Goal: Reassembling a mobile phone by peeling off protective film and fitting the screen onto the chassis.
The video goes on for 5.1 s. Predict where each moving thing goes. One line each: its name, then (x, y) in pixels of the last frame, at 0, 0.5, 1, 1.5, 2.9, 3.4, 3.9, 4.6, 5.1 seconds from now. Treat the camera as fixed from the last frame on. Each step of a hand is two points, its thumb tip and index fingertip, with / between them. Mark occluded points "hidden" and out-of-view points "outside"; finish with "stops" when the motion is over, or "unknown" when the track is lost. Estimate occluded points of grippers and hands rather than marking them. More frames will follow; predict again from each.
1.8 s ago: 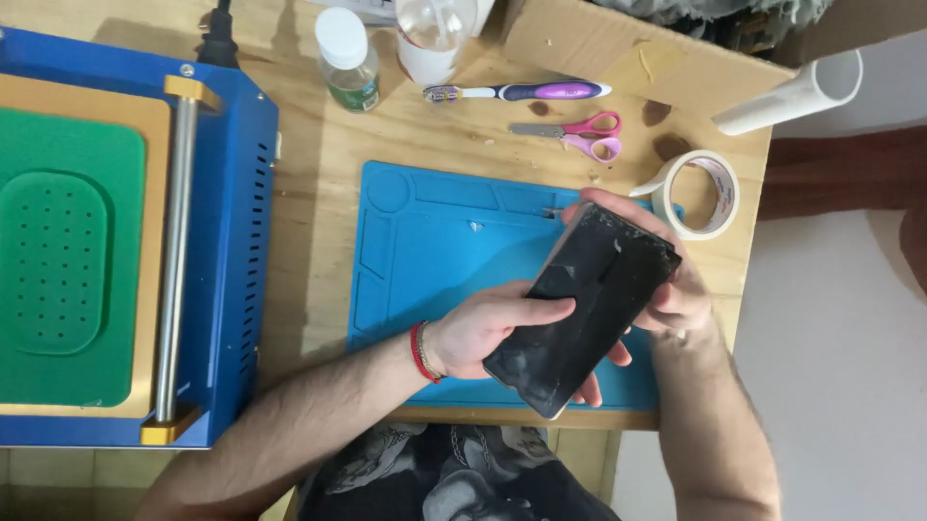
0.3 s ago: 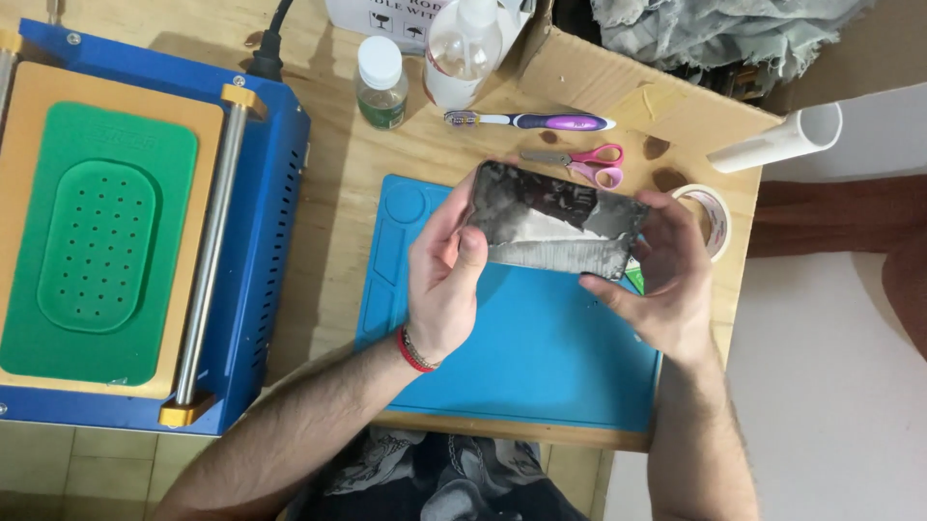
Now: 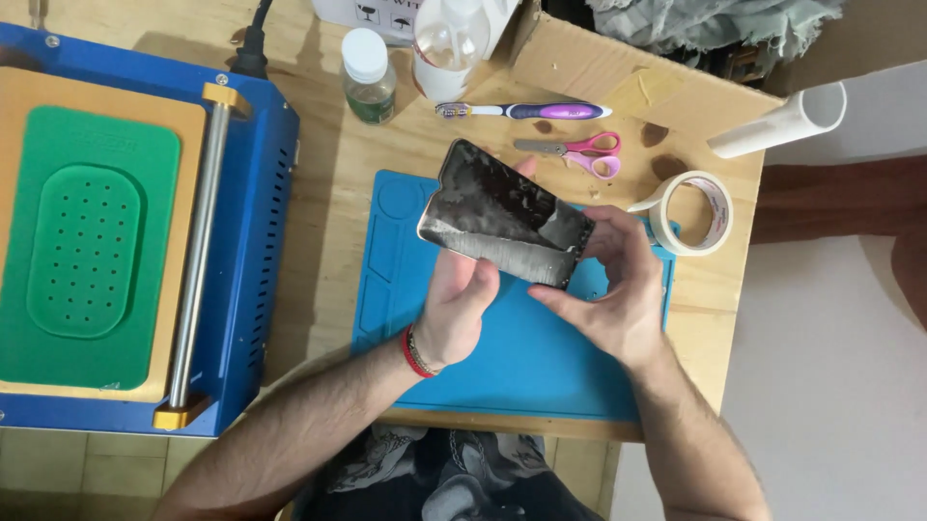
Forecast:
cracked black phone screen assembly: (505, 217) (508, 226) (521, 238) (561, 293) (517, 254) (531, 256) (523, 253) stops
left hand: (504, 263)/(497, 181) (541, 248)/(542, 187) (534, 264)/(514, 209) (561, 277)/(557, 261) (520, 233)/(518, 213) (540, 241)/(524, 275) (535, 233)/(535, 249) (531, 233)/(531, 253) (531, 230)/(537, 249)
right hand: (532, 293)/(591, 213) (515, 292)/(588, 212) (563, 283)/(572, 245) (585, 256)/(579, 257) (533, 286)/(522, 286) (541, 277)/(514, 282) (528, 277)/(498, 263) (529, 276)/(504, 256) (523, 281)/(504, 262)

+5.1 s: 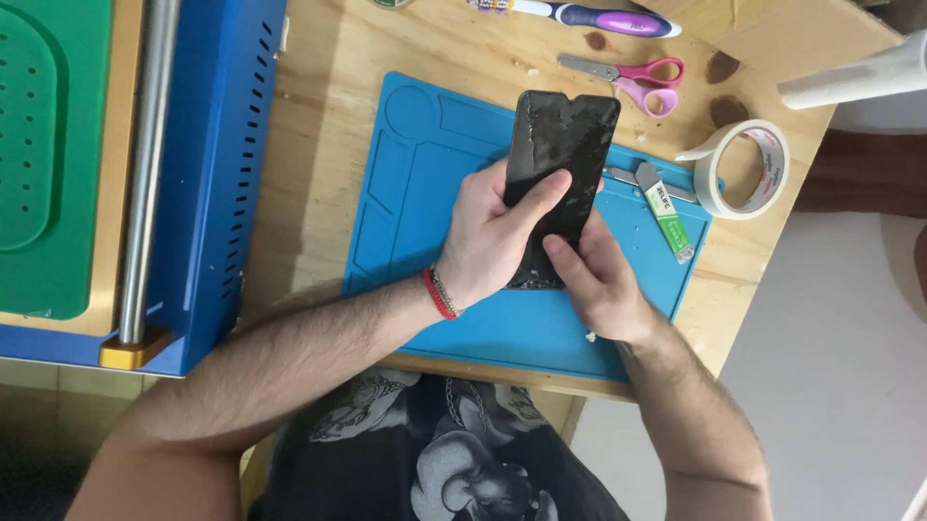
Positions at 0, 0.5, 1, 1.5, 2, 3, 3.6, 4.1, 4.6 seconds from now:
cracked black phone screen assembly: (555, 191) (554, 191) (554, 188) (552, 189) (552, 191) (557, 177) (555, 178) (553, 179) (547, 168)
left hand: (579, 165)/(578, 189) (578, 163)/(575, 193) (576, 163)/(570, 195) (574, 165)/(576, 189) (571, 166)/(579, 182) (581, 151)/(573, 189) (583, 159)/(585, 188) (584, 163)/(588, 185) (551, 156)/(535, 195)
right hand: (552, 225)/(531, 201) (554, 231)/(528, 194) (554, 223)/(531, 194) (545, 230)/(527, 203) (540, 250)/(529, 205) (563, 230)/(533, 194) (567, 228)/(535, 188) (557, 237)/(531, 186) (589, 218)/(570, 252)

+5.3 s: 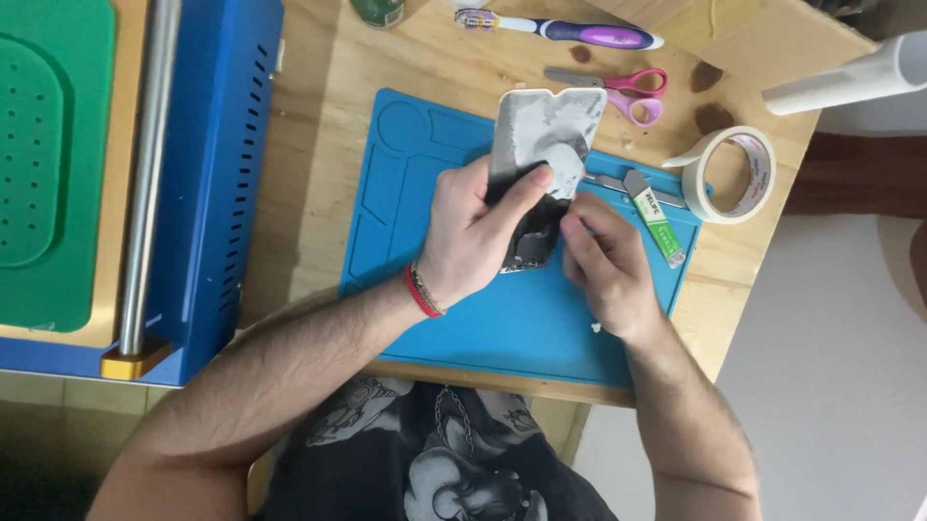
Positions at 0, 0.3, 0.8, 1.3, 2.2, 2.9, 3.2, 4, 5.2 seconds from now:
cracked black phone screen assembly: (537, 181) (533, 182) (528, 176) (531, 178) (530, 177) (533, 180) (530, 177) (517, 175) (540, 189)
left hand: (544, 170)/(531, 204) (541, 163)/(528, 199) (534, 159)/(528, 190) (530, 159)/(527, 187) (530, 160)/(530, 183) (532, 163)/(533, 183) (527, 164)/(529, 188) (518, 156)/(511, 194) (539, 174)/(529, 204)
right hand: (581, 219)/(564, 247) (555, 227)/(542, 254) (548, 226)/(532, 236) (547, 233)/(531, 225) (554, 233)/(532, 230) (557, 244)/(540, 247) (577, 228)/(543, 254) (562, 230)/(528, 236) (536, 240)/(546, 264)

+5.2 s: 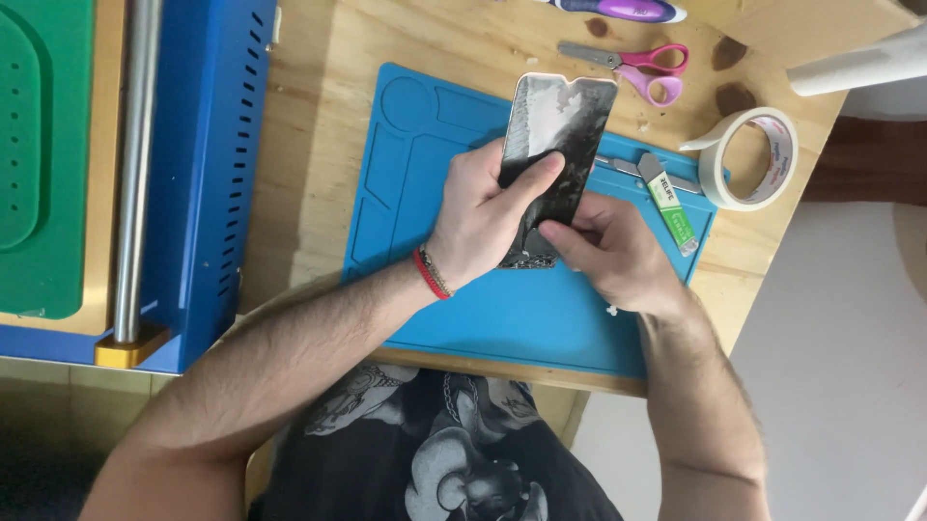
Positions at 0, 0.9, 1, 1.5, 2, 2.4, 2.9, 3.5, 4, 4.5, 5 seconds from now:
cracked black phone screen assembly: (549, 172) (567, 193) (564, 193) (576, 201) (609, 175) (569, 206) (562, 221) (562, 222) (545, 217) (517, 179) (521, 183)
left hand: (549, 156)/(537, 188) (582, 189)/(548, 84) (582, 186)/(548, 86) (585, 203)/(560, 136) (575, 183)/(545, 69) (592, 190)/(581, 135) (555, 170)/(577, 138) (560, 179)/(575, 158) (594, 175)/(606, 165) (541, 132)/(572, 118) (548, 141)/(576, 127)
right hand: (543, 226)/(553, 250) (573, 226)/(597, 257) (573, 226)/(600, 258) (559, 239)/(557, 227) (597, 209)/(596, 183) (547, 231)/(556, 195) (593, 216)/(565, 231) (596, 214)/(570, 233) (584, 209)/(560, 230) (539, 256)/(556, 191) (537, 236)/(521, 210)

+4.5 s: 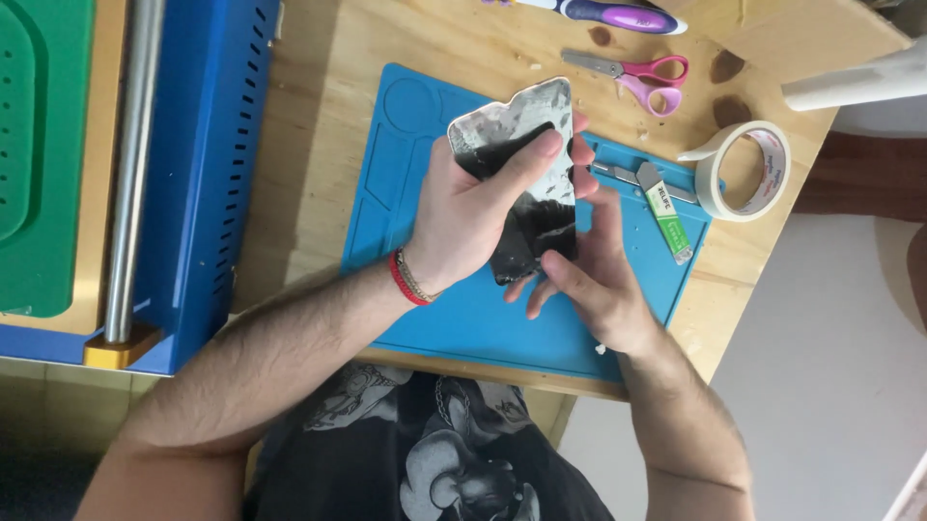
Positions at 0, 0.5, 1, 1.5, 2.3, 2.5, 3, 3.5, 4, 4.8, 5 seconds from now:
left hand: (554, 137)/(583, 125) (559, 147)/(586, 133) (547, 137)/(572, 128) (545, 137)/(569, 134) (544, 136)/(571, 136) (547, 135)/(573, 138) (548, 137)/(574, 138) (547, 136)/(573, 139) (551, 141)/(574, 144) (554, 142)/(578, 145) (561, 148)/(583, 157)
right hand: (543, 261)/(561, 196) (540, 241)/(524, 214) (531, 244)/(520, 185) (537, 254)/(520, 192) (541, 247)/(515, 198) (529, 256)/(516, 197) (534, 264)/(512, 201) (521, 254)/(530, 180) (527, 268)/(515, 199) (537, 247)/(513, 196) (540, 271)/(532, 191)

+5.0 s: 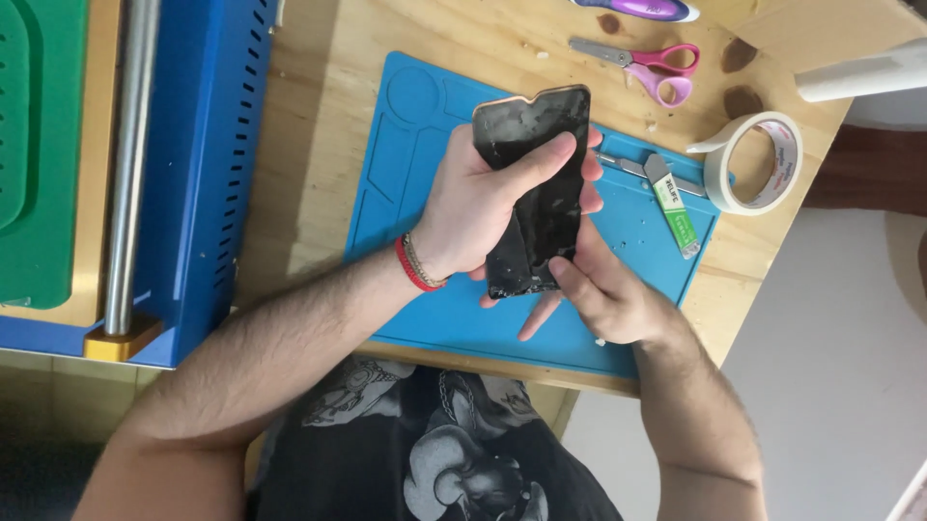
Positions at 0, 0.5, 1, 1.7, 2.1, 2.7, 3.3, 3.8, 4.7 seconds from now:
cracked black phone screen assembly: (533, 192) (532, 193) (513, 165) (515, 165) (518, 170) (548, 203) (547, 206) (548, 199) (536, 155)
left hand: (572, 138)/(593, 147) (572, 138)/(597, 144) (537, 108)/(565, 106) (544, 112)/(570, 111) (549, 121)/(576, 113) (589, 156)/(613, 151) (589, 152)/(612, 148) (590, 147)/(607, 142) (613, 147)/(606, 147)
right hand: (548, 264)/(540, 183) (550, 261)/(515, 212) (564, 218)/(545, 186) (575, 214)/(564, 211) (564, 224)/(548, 211) (575, 222)/(568, 208) (571, 218)/(564, 220) (573, 208)/(569, 209) (564, 211)/(560, 196)

